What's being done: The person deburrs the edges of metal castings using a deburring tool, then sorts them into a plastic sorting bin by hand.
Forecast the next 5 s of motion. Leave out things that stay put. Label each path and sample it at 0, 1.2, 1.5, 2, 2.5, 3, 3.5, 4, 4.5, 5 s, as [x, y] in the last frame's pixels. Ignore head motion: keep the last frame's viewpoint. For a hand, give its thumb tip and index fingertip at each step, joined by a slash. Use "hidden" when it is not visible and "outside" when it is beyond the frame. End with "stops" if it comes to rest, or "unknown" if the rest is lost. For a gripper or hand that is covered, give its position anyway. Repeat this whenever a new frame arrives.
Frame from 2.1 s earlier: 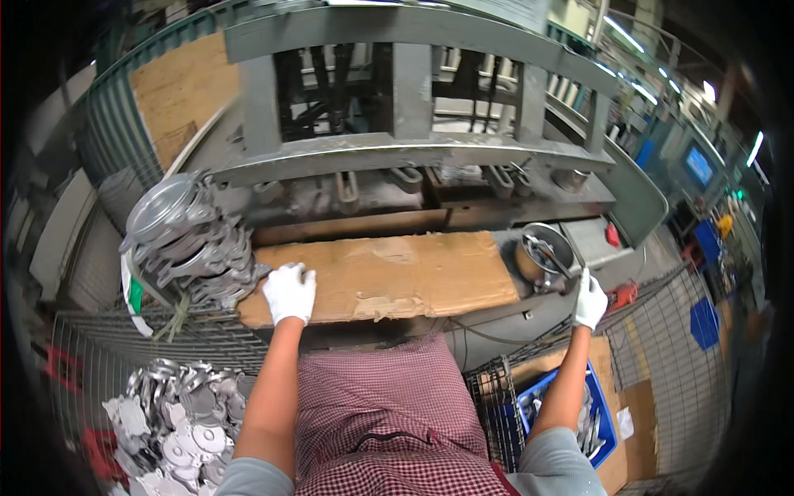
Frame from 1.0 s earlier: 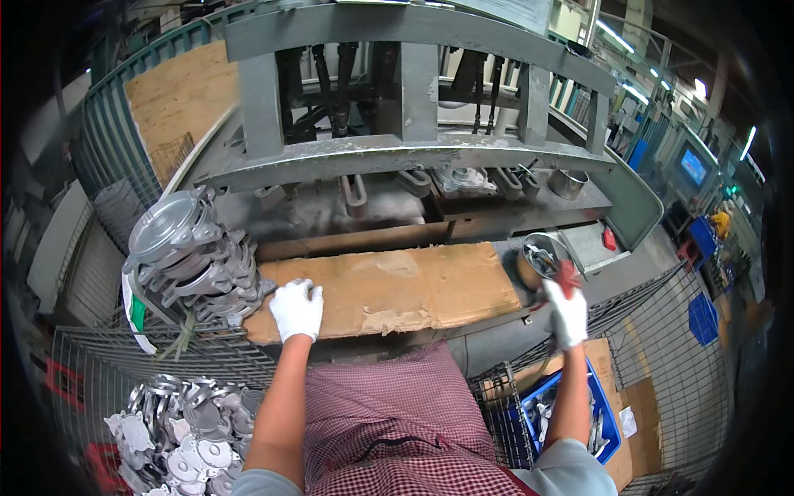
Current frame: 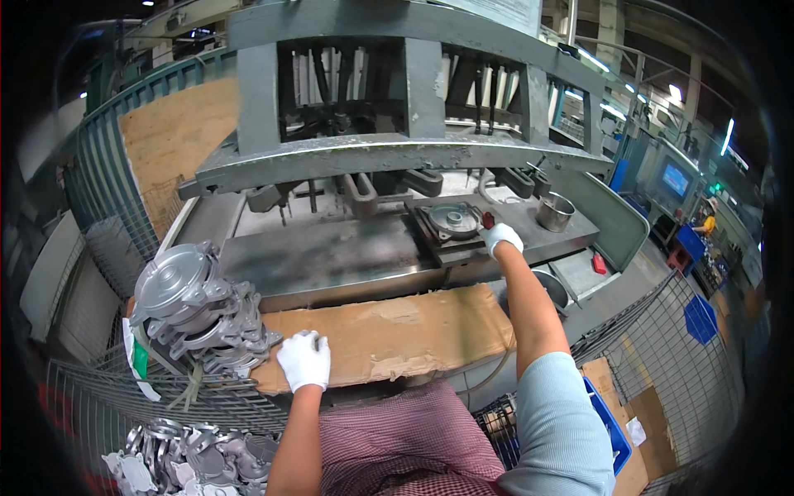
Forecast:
red air blow gun: [489, 222] [614, 323] [614, 323] [614, 323] [614, 323] [614, 323] [622, 298] [412, 370] [464, 374] [465, 363]
round metal casting: [453, 219] [453, 219] [325, 239] [367, 328] [384, 351] stops
round metal casting: [172, 278] [172, 278] [173, 279] [243, 296] [322, 251] [319, 241] stops
left hand: [323, 339]/[316, 340] [287, 377]/[280, 365] [185, 317]/[163, 288] [267, 353]/[259, 335] [329, 277]/[320, 274] [344, 270]/[327, 264] [371, 370]/[340, 341] [392, 380]/[346, 336] [390, 382]/[349, 340] [387, 382]/[354, 345]
right hand: [477, 229]/[491, 236] [343, 261]/[351, 247] [327, 290]/[322, 251] [373, 365]/[375, 354] [478, 402]/[484, 389] [581, 351]/[600, 339] [608, 296]/[619, 286] [414, 377]/[433, 359] [469, 379]/[486, 361] [463, 369]/[482, 354]

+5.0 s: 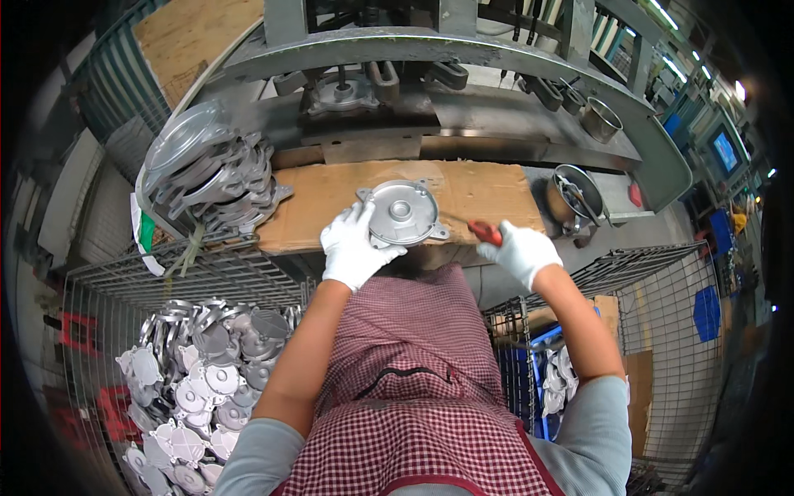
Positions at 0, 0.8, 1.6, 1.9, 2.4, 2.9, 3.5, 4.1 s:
red air blow gun: [485, 232] [646, 251] stops
round metal casting: [401, 211] [426, 274] [567, 392] [569, 415] hidden hidden hidden hidden
left hand: [398, 251]/[369, 207] [414, 325]/[383, 301] [374, 304]/[366, 256] [355, 271]/[344, 238] [348, 197]/[333, 181] [345, 189]/[333, 184] [340, 194]/[333, 193] [338, 193]/[331, 192]
right hand: [481, 249]/[503, 239] [641, 249]/[649, 258] [581, 416]/[577, 394] [569, 388]/[560, 377] [627, 217]/[628, 220] [616, 218]/[615, 225] [614, 216]/[616, 221] [594, 206]/[596, 208]

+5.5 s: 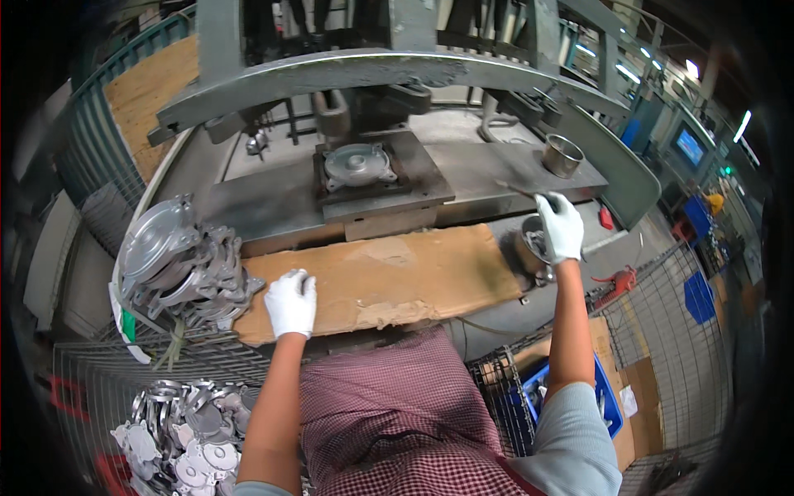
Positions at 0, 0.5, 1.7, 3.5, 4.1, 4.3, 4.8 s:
small dark-handled brush: [521, 191] [551, 246] hidden [555, 246] stops
left hand: [310, 280]/[304, 276] [308, 278]/[300, 273] [329, 265]/[318, 266] [313, 277]/[303, 274] [311, 277]/[303, 276] stops
right hand: [538, 197]/[542, 194] [566, 255]/[572, 246] [558, 240]/[557, 229] [585, 255]/[586, 258] [586, 256]/[586, 257] [584, 256]/[583, 257] [561, 252]/[568, 241]

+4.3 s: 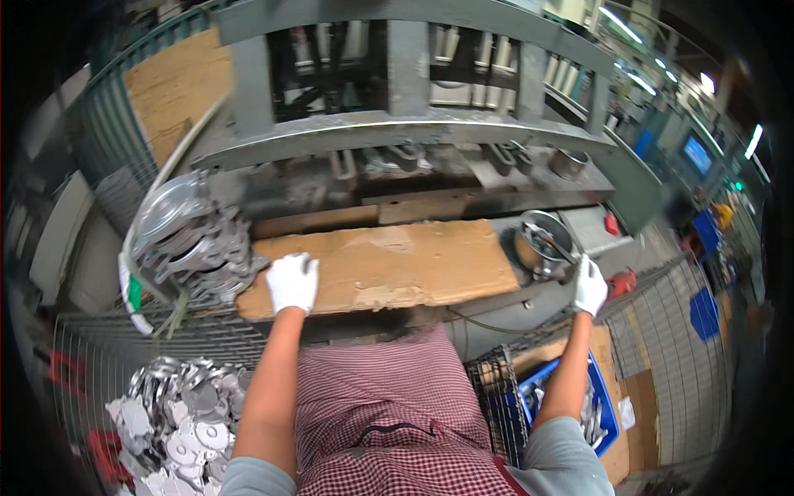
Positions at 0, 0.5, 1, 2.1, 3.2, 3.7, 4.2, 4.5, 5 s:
small dark-handled brush: [556, 247] [556, 243] hidden hidden [314, 138] [372, 176] [557, 240] [555, 250] [551, 246]
right hand: [583, 256]/[583, 258] [560, 251]/[567, 240] [498, 169]/[504, 171] [375, 119]/[380, 114] [308, 141]/[315, 135] [388, 188]/[395, 182] [562, 245]/[565, 240] [576, 251]/[580, 247] [587, 254]/[586, 256]

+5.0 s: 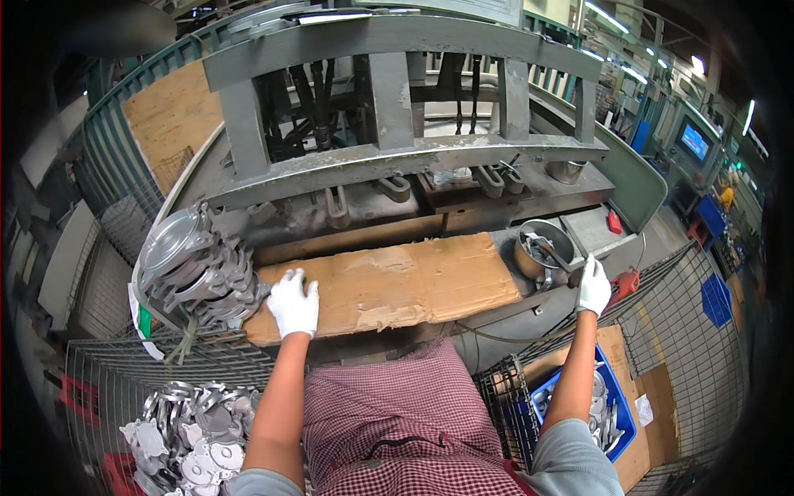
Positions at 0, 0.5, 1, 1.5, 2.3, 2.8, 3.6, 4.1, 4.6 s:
red air blow gun: [625, 283] [625, 283] [625, 283] [625, 283] [625, 283] [572, 263] [451, 171] [516, 175] hidden
left hand: [314, 285]/[304, 280] [316, 285]/[306, 280] [320, 285]/[310, 281] [325, 281]/[313, 277] [318, 285]/[312, 286] [317, 287]/[311, 287] [320, 289]/[314, 290] [317, 289]/[312, 289] [319, 309]/[314, 299]
right hand: [590, 257]/[590, 259] [589, 257]/[590, 260] [591, 256]/[591, 258] [596, 248]/[602, 252] [624, 266]/[642, 269] [560, 274]/[568, 262] [455, 190]/[473, 187] [515, 192]/[531, 193] [609, 260]/[631, 255]

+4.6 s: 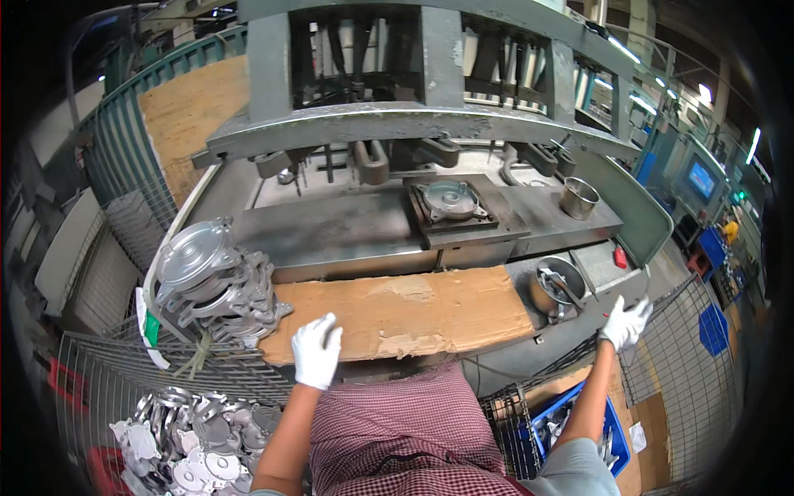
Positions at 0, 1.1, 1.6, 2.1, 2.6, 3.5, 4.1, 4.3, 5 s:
red air blow gun: hidden [632, 319] [632, 319] [638, 307] [583, 290] [433, 359] [467, 312] [415, 324] [600, 305]
round metal casting: [449, 200] [398, 326] [399, 327] [399, 327] [399, 325] [399, 323] [399, 323] [396, 324] [399, 355]
round metal casting: [193, 253] [324, 244] [338, 208] stops
left hand: [338, 332]/[332, 321] [335, 283]/[325, 278] [343, 229]/[336, 227] [361, 266]/[348, 245] [390, 362]/[370, 316] [394, 359]/[363, 306] [388, 358]/[362, 308] [389, 357]/[357, 307] [394, 397]/[369, 371]
right hand: [617, 294]/[638, 290] [400, 367]/[407, 343] [513, 377]/[528, 358] [618, 301]/[642, 314] [569, 313]/[573, 305] [439, 366]/[461, 347] [459, 323]/[480, 312] [417, 331]/[437, 319] [581, 312]/[589, 300]

